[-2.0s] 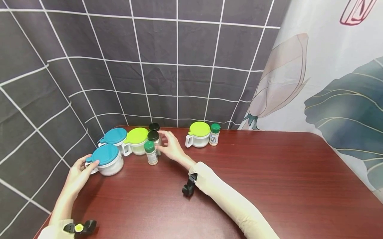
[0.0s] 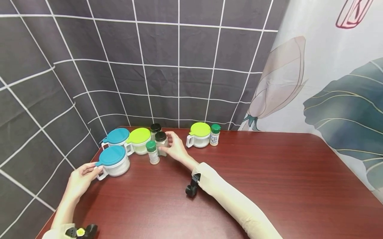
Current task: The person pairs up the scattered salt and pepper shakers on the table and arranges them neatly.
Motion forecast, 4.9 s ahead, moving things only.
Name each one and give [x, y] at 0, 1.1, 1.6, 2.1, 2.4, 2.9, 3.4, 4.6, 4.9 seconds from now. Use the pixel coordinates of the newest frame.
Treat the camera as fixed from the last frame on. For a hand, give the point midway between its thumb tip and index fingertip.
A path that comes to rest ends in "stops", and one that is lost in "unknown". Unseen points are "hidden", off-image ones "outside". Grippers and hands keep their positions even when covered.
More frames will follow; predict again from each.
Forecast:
white seasoning pot with blue lid: [114, 161] [115, 161] [115, 161] [116, 161] [116, 160] [117, 162] [120, 162] [140, 168] [147, 169]
glass shaker with black cap: [162, 143] [163, 144] [163, 144] [164, 144] [165, 144] [167, 145] [170, 146] [176, 149] [180, 150]
left hand: [100, 167] [103, 170] [102, 169] [102, 169] [102, 168] [102, 168] [104, 169] [126, 173] [133, 174]
right hand: [164, 141] [164, 143] [164, 143] [165, 144] [166, 144] [169, 144] [171, 145] [178, 147] [182, 149]

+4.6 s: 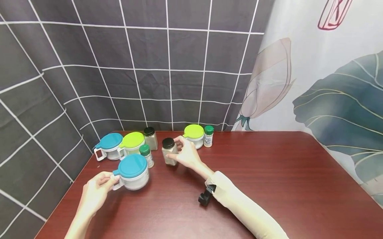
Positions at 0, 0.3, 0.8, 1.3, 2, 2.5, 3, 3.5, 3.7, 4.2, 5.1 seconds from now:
white seasoning pot with blue lid: [133, 172] [141, 173] [152, 171] [160, 168] [171, 164] [180, 162] [187, 159] [194, 157] [196, 156] [202, 156] [214, 154]
glass shaker with black cap: [170, 151] [173, 152] [179, 152] [188, 153] [199, 154] [206, 154] [213, 153] [220, 152] [222, 152] [229, 151] [237, 150]
left hand: [119, 178] [127, 178] [138, 176] [146, 172] [158, 167] [167, 164] [175, 161] [182, 158] [185, 157] [191, 156] [203, 155]
right hand: [172, 150] [175, 151] [181, 151] [189, 152] [201, 152] [208, 152] [216, 151] [222, 150] [225, 150] [231, 150] [241, 148]

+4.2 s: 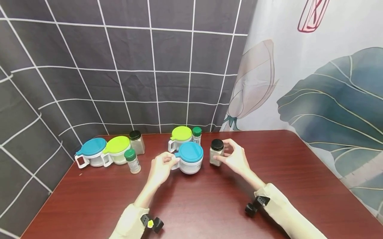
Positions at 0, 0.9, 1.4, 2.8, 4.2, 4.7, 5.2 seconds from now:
white seasoning pot with blue lid: [190, 158] [202, 156] [204, 154] [214, 147] [218, 143] [220, 142] [221, 142]
glass shaker with black cap: [217, 152] [225, 150] [227, 149] [233, 144] [237, 141] stops
left hand: [179, 159] [191, 157] [194, 155] [205, 148] [211, 146] [212, 144] [214, 145]
right hand: [219, 151] [229, 148] [231, 147] [236, 141] [241, 139] stops

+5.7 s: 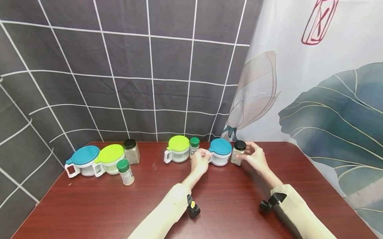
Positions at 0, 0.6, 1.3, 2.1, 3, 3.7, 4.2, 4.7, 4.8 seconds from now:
left hand: [213, 154] [214, 153] [214, 153] [214, 153] [214, 152] [213, 152] [205, 155] [187, 159] [183, 160]
right hand: [242, 150] [243, 151] [243, 151] [243, 150] [246, 148] [251, 143] [247, 142] [236, 146] [233, 147]

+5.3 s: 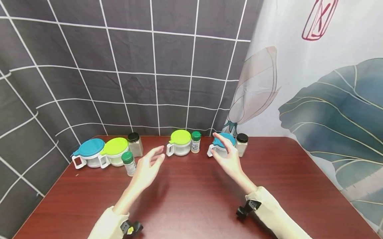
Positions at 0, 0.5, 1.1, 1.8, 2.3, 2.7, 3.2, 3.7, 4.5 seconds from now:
left hand: [166, 152] [152, 155] [137, 158] [123, 158] [112, 160] [106, 158] [102, 158] [99, 157] [95, 153]
right hand: [215, 143] [202, 147] [192, 149] [183, 152] [177, 152] [169, 152] [160, 153] [152, 153] [141, 156]

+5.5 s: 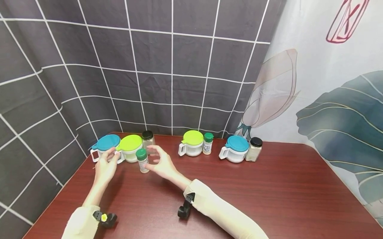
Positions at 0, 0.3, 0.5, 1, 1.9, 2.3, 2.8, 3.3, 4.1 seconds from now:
white seasoning pot with lime lid: [132, 148] [132, 149] [132, 149] [131, 150] [131, 150] [131, 151] [130, 152] [130, 153] [129, 156]
left hand: [117, 151] [117, 151] [119, 152] [121, 155] [120, 158] [117, 158] [119, 158] [117, 159] [114, 161]

